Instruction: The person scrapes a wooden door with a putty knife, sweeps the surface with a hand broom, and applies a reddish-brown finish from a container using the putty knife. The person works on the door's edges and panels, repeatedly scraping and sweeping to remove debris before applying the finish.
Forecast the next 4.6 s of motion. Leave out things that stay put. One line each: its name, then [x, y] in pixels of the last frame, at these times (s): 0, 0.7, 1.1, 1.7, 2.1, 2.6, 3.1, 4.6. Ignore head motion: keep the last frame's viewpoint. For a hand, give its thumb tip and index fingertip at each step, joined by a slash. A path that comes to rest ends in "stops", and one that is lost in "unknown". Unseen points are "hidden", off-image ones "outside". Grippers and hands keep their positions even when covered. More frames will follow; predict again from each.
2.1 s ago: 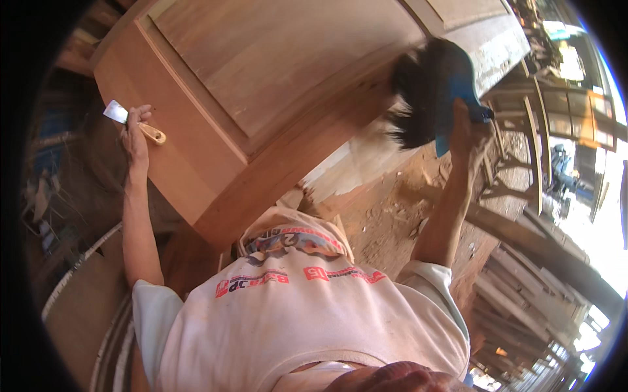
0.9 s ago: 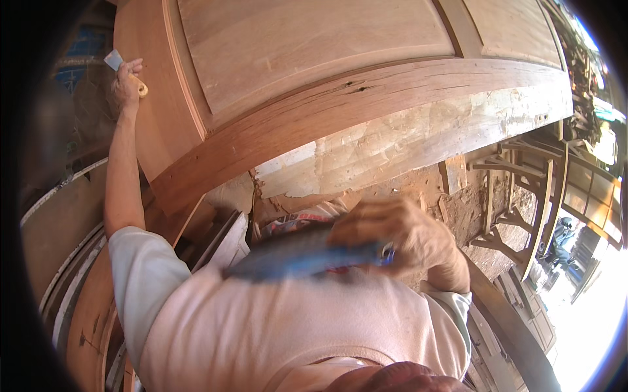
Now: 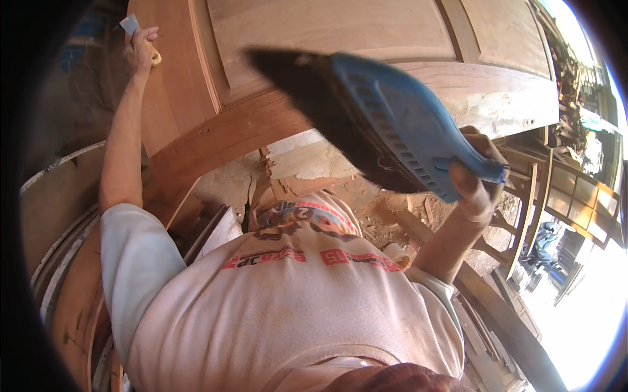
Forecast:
blue broom head with black bristles: [378, 122] [487, 151] [435, 142] [371, 149] [513, 134] [474, 115] [422, 153] [528, 109]
putty knife with wooden handle: [140, 39] [146, 35] [144, 37] [141, 40] [207, 52] [206, 53] [213, 48] [303, 47]
left hand: [138, 31]/[154, 26] [144, 29]/[158, 23] [144, 29]/[157, 23] [143, 34]/[156, 26] [208, 45]/[220, 43] [211, 42]/[221, 40] [218, 43]/[228, 39] [307, 36]/[308, 47]
right hand: [454, 178]/[446, 142] [504, 178]/[501, 172] [465, 161]/[469, 157] [433, 180]/[431, 149] [524, 134]/[524, 139] [501, 135]/[505, 129] [464, 193]/[474, 175] [537, 119]/[539, 113]

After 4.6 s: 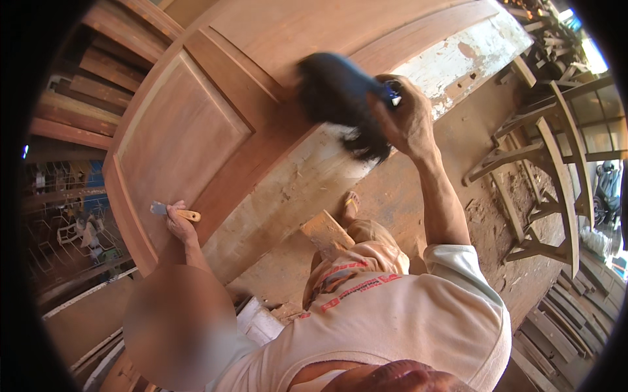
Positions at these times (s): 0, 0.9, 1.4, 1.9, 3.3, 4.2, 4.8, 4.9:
blue broom head with black bristles: [345, 101] [417, 66] [374, 76] [415, 0] [438, 17] [438, 50] stops
putty knife with wooden handle: [174, 212] [195, 235] [205, 229] [207, 234] [330, 124] [365, 168] [365, 175] [368, 190]
left hand: [168, 208]/[181, 206] [186, 230]/[193, 222] [194, 219]/[202, 220] [205, 228]/[198, 224] [324, 115]/[332, 123] [357, 158]/[362, 161] [360, 170]/[362, 169] [361, 178]/[362, 178]
right hand: [375, 94]/[381, 79] [444, 48]/[443, 47] [427, 42]/[418, 36] outside [475, 29]/[468, 16] [463, 7]/[462, 8] [475, 9]/[476, 12] [477, 17]/[477, 20]

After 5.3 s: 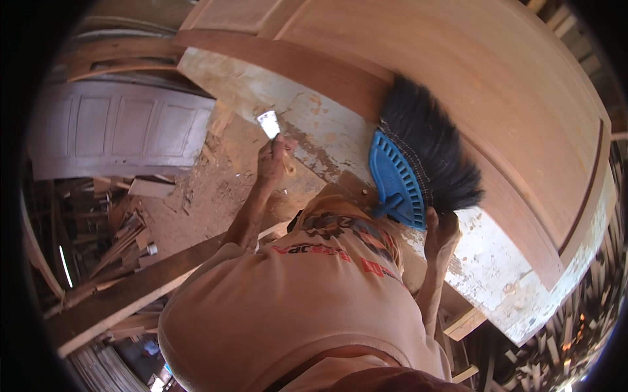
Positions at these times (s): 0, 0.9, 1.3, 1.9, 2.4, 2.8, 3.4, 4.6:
blue broom head with black bristles: [417, 160] [277, 117] [226, 118] [218, 94] stops
putty knife with wooden handle: [276, 140] [215, 171] [202, 178] [184, 144] [171, 107] [182, 58] [187, 18] outside
left hand: [278, 136]/[291, 145] [209, 167]/[227, 165] [195, 175]/[211, 169] [179, 142]/[193, 138] [173, 105]/[180, 104] [187, 103]/[191, 102] [191, 128]/[193, 132] [190, 16]/[195, 16]
right hand: [431, 209]/[440, 206] [298, 142]/[301, 132] [231, 119]/[233, 117] [202, 98]/[204, 84] [174, 113]/[176, 99] [181, 68]/[183, 62] [181, 25]/[191, 21] [208, 1]/[215, 2]

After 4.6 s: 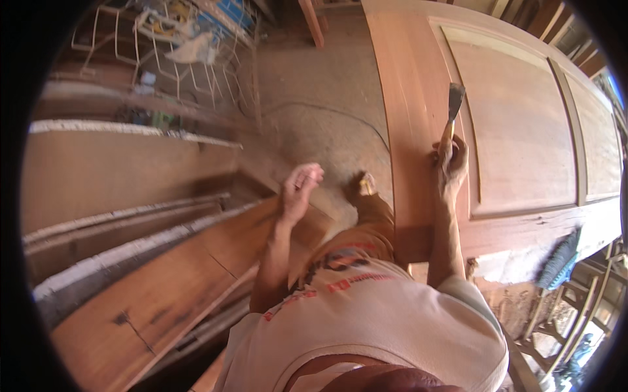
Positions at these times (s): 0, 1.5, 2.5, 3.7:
putty knife with wooden handle: [451, 118] [433, 53] [453, 85] [415, 129]
left hand: [313, 172]/[318, 168] [284, 79]/[285, 84] [287, 44]/[286, 48] [412, 16]/[407, 18]
right hand: [449, 137]/[448, 136] [426, 69]/[435, 71] [445, 87]/[453, 92] [408, 121]/[408, 133]

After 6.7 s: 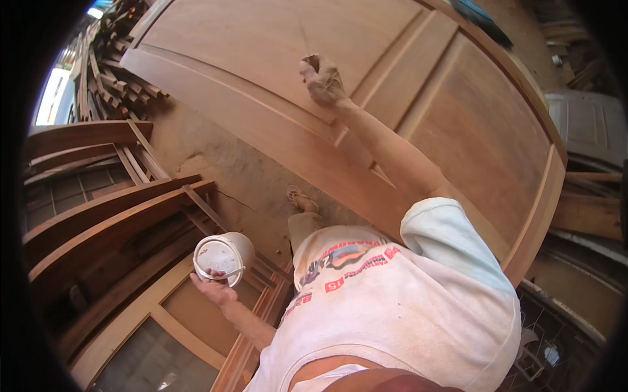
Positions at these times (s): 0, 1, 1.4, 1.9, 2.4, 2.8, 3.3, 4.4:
putty knife with wooden handle: [308, 51] [477, 256] [481, 234] [510, 188] [513, 191] [512, 189] [512, 183] [489, 178]
white plastic bucket of reddish-brown finish: [225, 258] [498, 190] [459, 148] [457, 154] stops
round white plastic lid: [218, 262] [507, 195] [468, 149] [470, 152] [471, 152] [474, 152] [472, 153] [367, 65]
left hand: [189, 278]/[206, 272] [513, 74]/[521, 163] [458, 75]/[449, 76] [434, 196]/[467, 132] [440, 196]/[477, 133] [444, 197]/[478, 134] [441, 201]/[470, 136] [354, 83]/[363, 83]
right hand: [303, 67]/[305, 64] [472, 256]/[471, 252] [477, 237]/[472, 231] [495, 187]/[498, 179] [497, 185]/[497, 179] [496, 185]/[500, 184] [501, 184]/[501, 182] [503, 186]/[499, 184]

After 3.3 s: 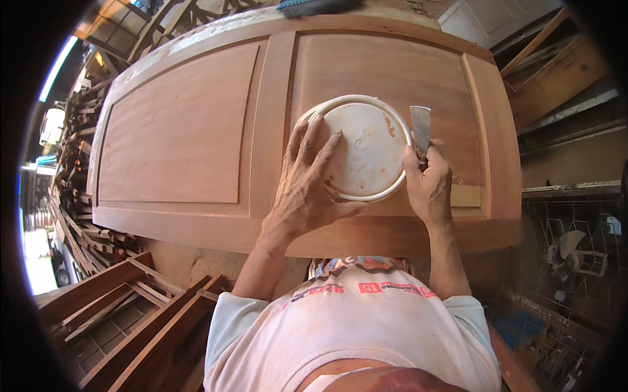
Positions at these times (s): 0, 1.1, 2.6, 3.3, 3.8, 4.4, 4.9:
putty knife with wooden handle: [421, 140] [380, 161] [434, 191] [487, 230] [492, 228] [488, 229] [489, 237]
round white plastic lid: [358, 147] [242, 134] [233, 155] [191, 151] [180, 152] stops
left hand: [359, 206]/[342, 136] [236, 160]/[251, 148] [254, 173]/[252, 171] [229, 173]/[221, 181] [225, 174]/[217, 181] stops
right hand: [407, 151]/[410, 147] [395, 161]/[396, 158] [438, 192]/[433, 192] [489, 243]/[491, 228] [492, 240]/[494, 229] [491, 240]/[493, 228] [490, 248]/[493, 235]

